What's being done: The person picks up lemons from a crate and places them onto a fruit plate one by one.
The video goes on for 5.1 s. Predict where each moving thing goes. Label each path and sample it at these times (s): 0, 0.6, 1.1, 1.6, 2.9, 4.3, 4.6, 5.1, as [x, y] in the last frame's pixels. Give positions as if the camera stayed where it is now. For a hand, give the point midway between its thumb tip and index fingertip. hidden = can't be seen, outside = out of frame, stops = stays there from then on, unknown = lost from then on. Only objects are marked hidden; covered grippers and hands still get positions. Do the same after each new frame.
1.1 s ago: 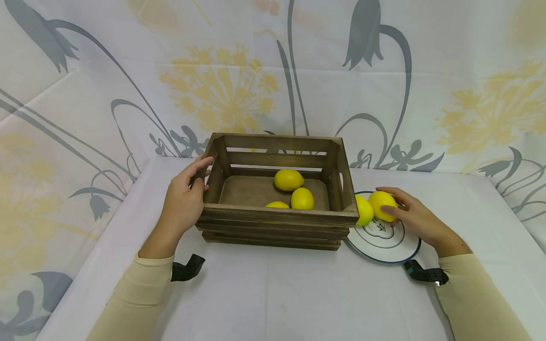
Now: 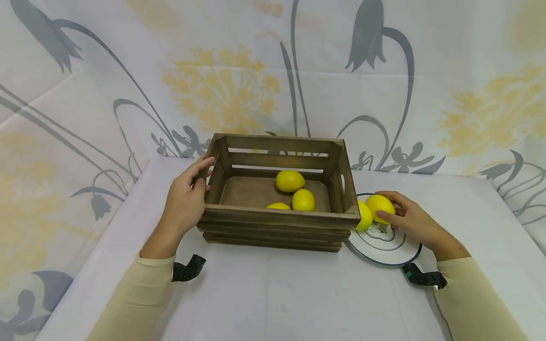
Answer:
right hand: [377, 202] [377, 202] [377, 202] [377, 202] [384, 189] [359, 194] [336, 194] [319, 189]

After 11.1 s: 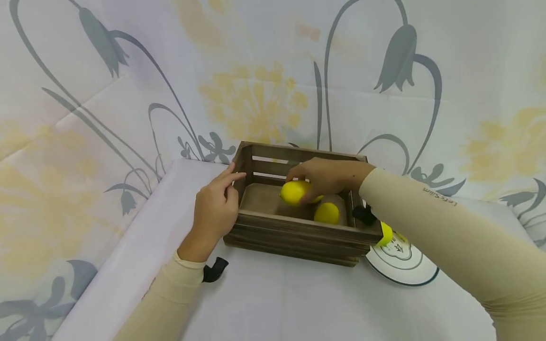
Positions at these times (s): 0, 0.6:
yellow lemon: [295, 193] [312, 172]
right hand: [294, 194] [311, 174]

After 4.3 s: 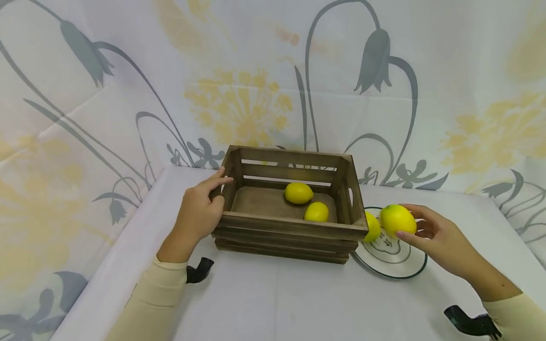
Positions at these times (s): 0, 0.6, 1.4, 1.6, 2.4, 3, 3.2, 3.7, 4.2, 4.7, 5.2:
yellow lemon: [398, 221] [402, 233] [398, 240] stops
right hand: [397, 220] [401, 230] [397, 237] stops

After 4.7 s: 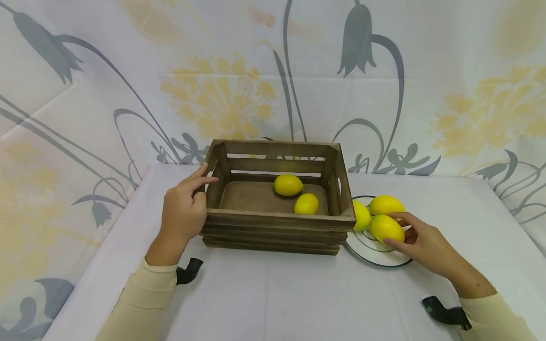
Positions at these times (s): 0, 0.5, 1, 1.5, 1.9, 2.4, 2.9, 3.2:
right hand: [387, 228] [388, 225] [397, 217] [386, 211] [366, 193] [328, 176] [303, 178] [294, 157]

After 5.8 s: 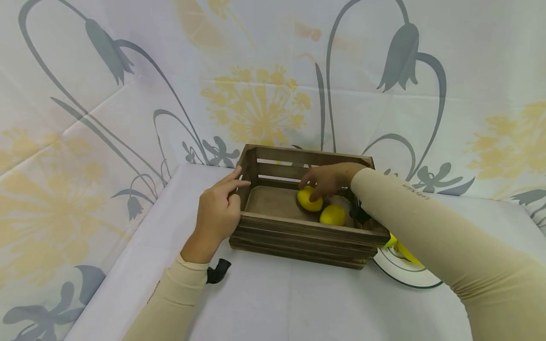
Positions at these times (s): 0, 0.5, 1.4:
yellow lemon: [310, 199] [309, 205] [309, 185]

